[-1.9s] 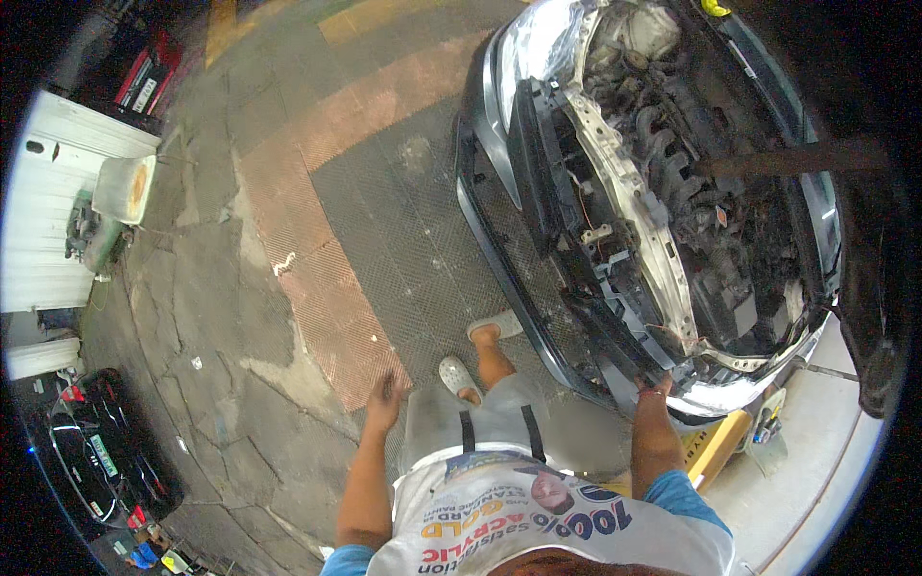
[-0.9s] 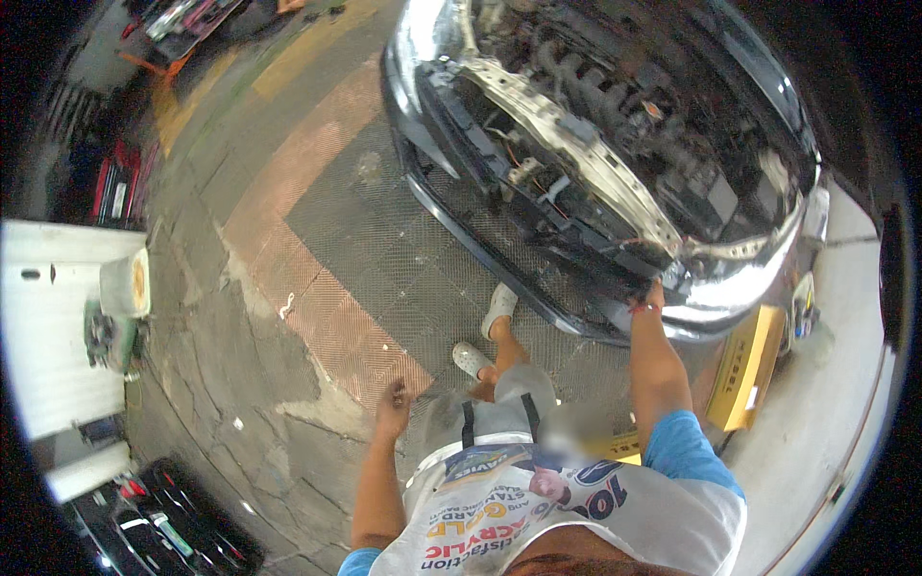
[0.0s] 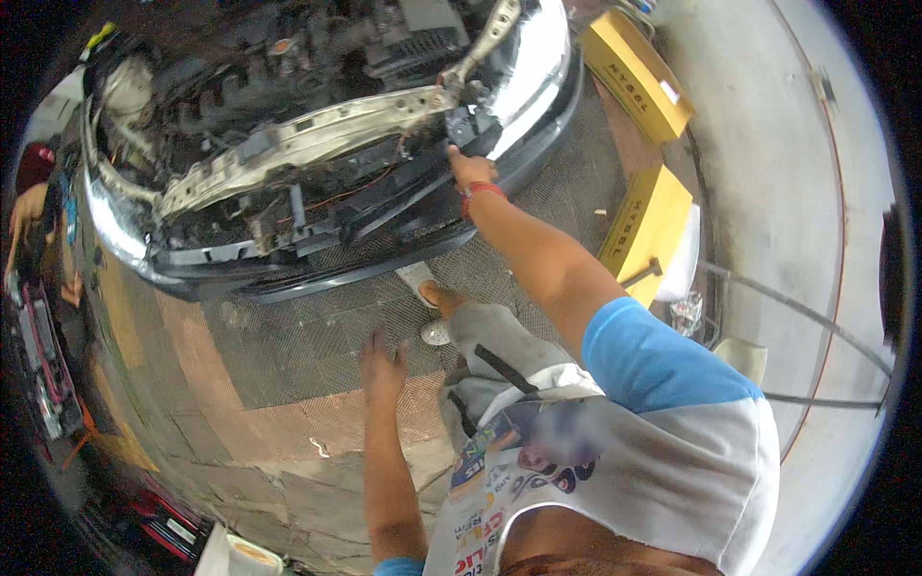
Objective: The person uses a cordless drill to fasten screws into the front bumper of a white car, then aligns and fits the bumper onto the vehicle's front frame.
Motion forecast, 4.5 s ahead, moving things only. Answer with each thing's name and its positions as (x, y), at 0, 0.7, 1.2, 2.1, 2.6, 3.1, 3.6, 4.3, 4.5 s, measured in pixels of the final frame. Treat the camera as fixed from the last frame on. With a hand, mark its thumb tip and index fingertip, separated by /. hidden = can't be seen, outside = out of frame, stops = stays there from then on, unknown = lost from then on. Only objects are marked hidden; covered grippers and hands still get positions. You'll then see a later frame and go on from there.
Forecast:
black plastic front bumper: (353, 248) (458, 197) (506, 173) (559, 125) (556, 128) (575, 117) (577, 114) (531, 117) (525, 112)
left hand: (404, 345)/(380, 328) (453, 151)/(423, 137) (434, 163)/(407, 146) (444, 167)/(417, 158) (437, 157)/(409, 151) (425, 174)/(395, 173) (416, 184)/(387, 177) (423, 159)/(390, 155) (416, 170)/(387, 165)
right hand: (448, 148)/(492, 168) (454, 161)/(445, 176) (502, 161)/(484, 170) (575, 64)/(560, 70) (581, 54)/(564, 49) (593, 52)/(580, 46) (589, 46)/(577, 40) (545, 33)/(533, 40) (537, 28)/(527, 37)

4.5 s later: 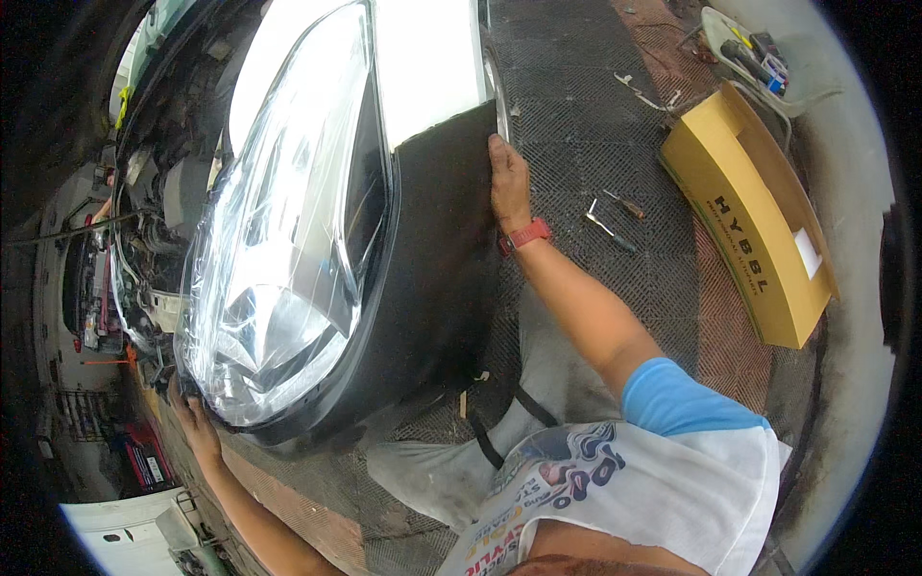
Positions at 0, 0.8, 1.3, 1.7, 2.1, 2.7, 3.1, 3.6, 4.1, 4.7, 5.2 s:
black plastic front bumper: (396, 346) (374, 390) (366, 398) (358, 398) (352, 399) (349, 400) (343, 397) (358, 407) (352, 405) (353, 393) (346, 409)
left hand: (190, 395)/(175, 377) (198, 381)/(182, 367) (197, 381)/(180, 369) (252, 434)/(264, 404) (243, 420)/(253, 399) (248, 418)/(261, 391) (255, 420)/(265, 395) (251, 423)/(262, 398) (253, 421)/(263, 395) (254, 419)/(266, 391) (250, 426)/(257, 400)
right hand: (495, 140)/(491, 161) (554, 137)/(533, 137) (562, 137)/(550, 129) (560, 81)/(550, 65) (549, 139)/(540, 129) (538, 107)/(531, 95) (544, 98)/(529, 85) (558, 119)/(547, 100) (548, 126)/(531, 105) (538, 100)/(538, 63) (526, 97)/(521, 64)

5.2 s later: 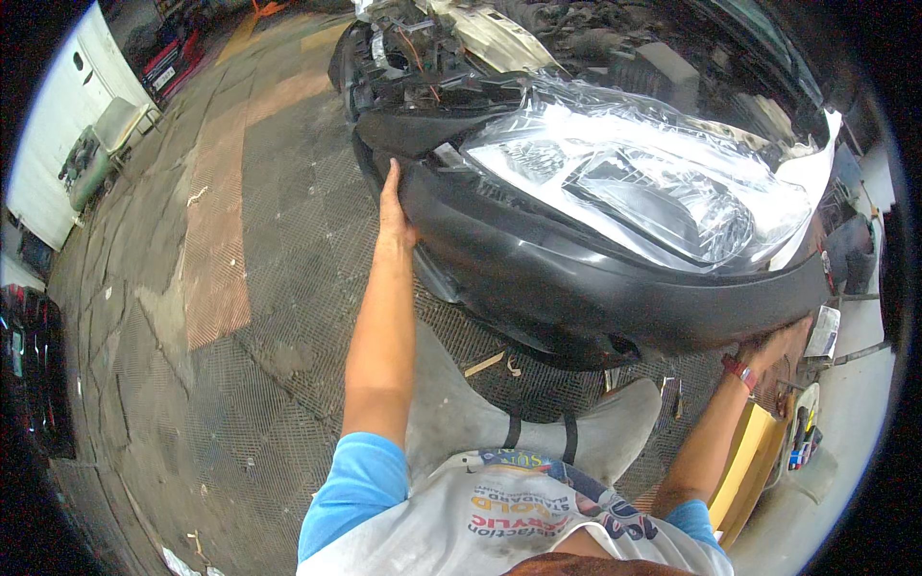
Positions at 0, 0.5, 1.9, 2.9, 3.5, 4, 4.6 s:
black plastic front bumper: (530, 281) (530, 278) (519, 283) (517, 296) (509, 327) (535, 278) (524, 305)
left hand: (393, 160)/(423, 160) (390, 157)/(421, 160) (380, 154)/(410, 156) (368, 152)/(396, 157) (358, 150)/(383, 154) (398, 140)/(418, 144) (398, 173)/(420, 179)
right hand: (798, 316)/(800, 302) (803, 317)/(792, 298) (780, 345)/(767, 321) (748, 363)/(743, 337) (751, 387)/(746, 353) (755, 341)/(741, 318) (766, 383)/(760, 355)

